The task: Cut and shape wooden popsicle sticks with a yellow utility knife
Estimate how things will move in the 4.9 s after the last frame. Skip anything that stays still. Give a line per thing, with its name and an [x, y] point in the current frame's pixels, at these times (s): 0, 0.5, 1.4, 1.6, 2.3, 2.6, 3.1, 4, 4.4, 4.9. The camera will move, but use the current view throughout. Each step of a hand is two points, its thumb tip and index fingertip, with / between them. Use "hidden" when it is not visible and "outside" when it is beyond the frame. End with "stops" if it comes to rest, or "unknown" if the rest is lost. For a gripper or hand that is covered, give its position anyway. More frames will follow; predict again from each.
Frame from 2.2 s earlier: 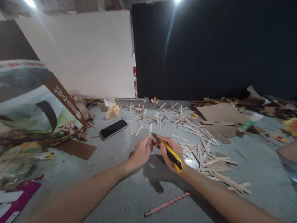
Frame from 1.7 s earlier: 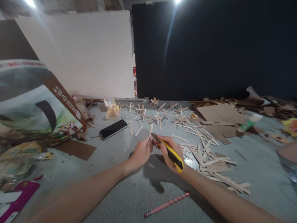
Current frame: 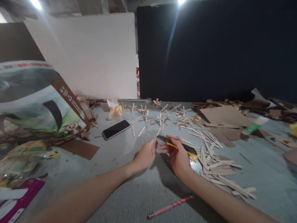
yellow utility knife: [180, 147] [178, 147] [174, 147] [176, 147] [173, 147] [172, 148] [173, 149] [171, 148] stops
wooden popsicle stick: [157, 135] [150, 132] stops
left hand: [158, 144]/[156, 149] [155, 135]/[153, 145] stops
right hand: [170, 138]/[168, 138] [169, 138]/[167, 137] [165, 142]/[166, 133] [167, 140]/[165, 134] [164, 143]/[163, 139] [163, 144]/[162, 141] [163, 144]/[162, 141] [163, 145]/[161, 141] stops

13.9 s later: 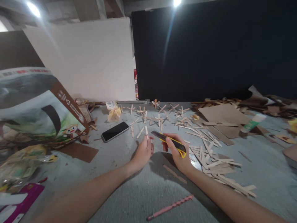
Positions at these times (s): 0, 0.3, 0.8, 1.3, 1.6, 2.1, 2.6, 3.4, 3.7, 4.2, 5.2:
yellow utility knife: [172, 142] [170, 144] [172, 145] [172, 149] [171, 149] [169, 150] [168, 150] [169, 150] [169, 150] [167, 147] [166, 146]
left hand: [152, 138]/[153, 141] [155, 137]/[153, 142] [153, 135]/[150, 143] [149, 133]/[147, 143] [149, 133]/[147, 142] [150, 133]/[149, 143] [151, 136]/[151, 144] [151, 135]/[151, 143] [151, 135]/[151, 143] [149, 138]/[149, 143] [146, 135]/[147, 137]
right hand: [166, 138]/[163, 137] [164, 140]/[161, 139] [166, 141]/[163, 139] [163, 145]/[160, 142] [162, 144]/[159, 141] [160, 146]/[156, 140] [161, 146]/[156, 139] [161, 147]/[157, 139] [162, 146]/[157, 140] [162, 143]/[157, 139] [159, 143]/[157, 134]

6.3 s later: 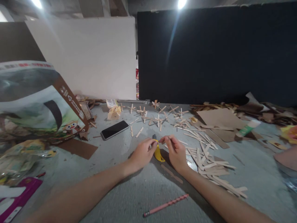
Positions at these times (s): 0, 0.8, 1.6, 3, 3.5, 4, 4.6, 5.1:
wooden popsicle stick: [158, 142] [162, 132] [157, 134] [155, 138] [155, 138] [159, 134] stops
wooden popsicle stick: [140, 133] [141, 130] [151, 129] [150, 135] [149, 136] [146, 131] [157, 139] [156, 139]
left hand: [156, 142]/[158, 148] [138, 135]/[140, 136] [149, 135]/[149, 133] [152, 139]/[153, 133] [149, 137]/[151, 133] [148, 132]/[147, 130] [158, 143]/[158, 142] [158, 144]/[157, 143]
right hand: [165, 137]/[161, 143] [162, 136]/[160, 133] [159, 138]/[157, 143] [157, 141]/[153, 147] [157, 142]/[153, 147] [161, 139]/[157, 141] [164, 136]/[160, 137] [162, 139]/[158, 138]

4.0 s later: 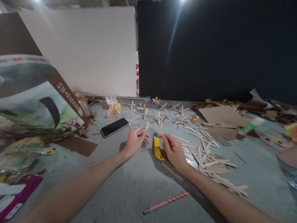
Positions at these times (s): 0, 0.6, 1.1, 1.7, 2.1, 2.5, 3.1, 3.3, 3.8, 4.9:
wooden popsicle stick: [146, 129] [157, 137] [157, 137] [157, 139] stops
left hand: [149, 130]/[148, 128] [158, 140]/[158, 140] [158, 141]/[158, 140] [158, 142]/[159, 141] [159, 143]/[157, 132] [159, 144]/[157, 133] [159, 145]/[157, 132] [159, 144]/[156, 134] [158, 145]/[156, 132] [158, 144]/[156, 131]

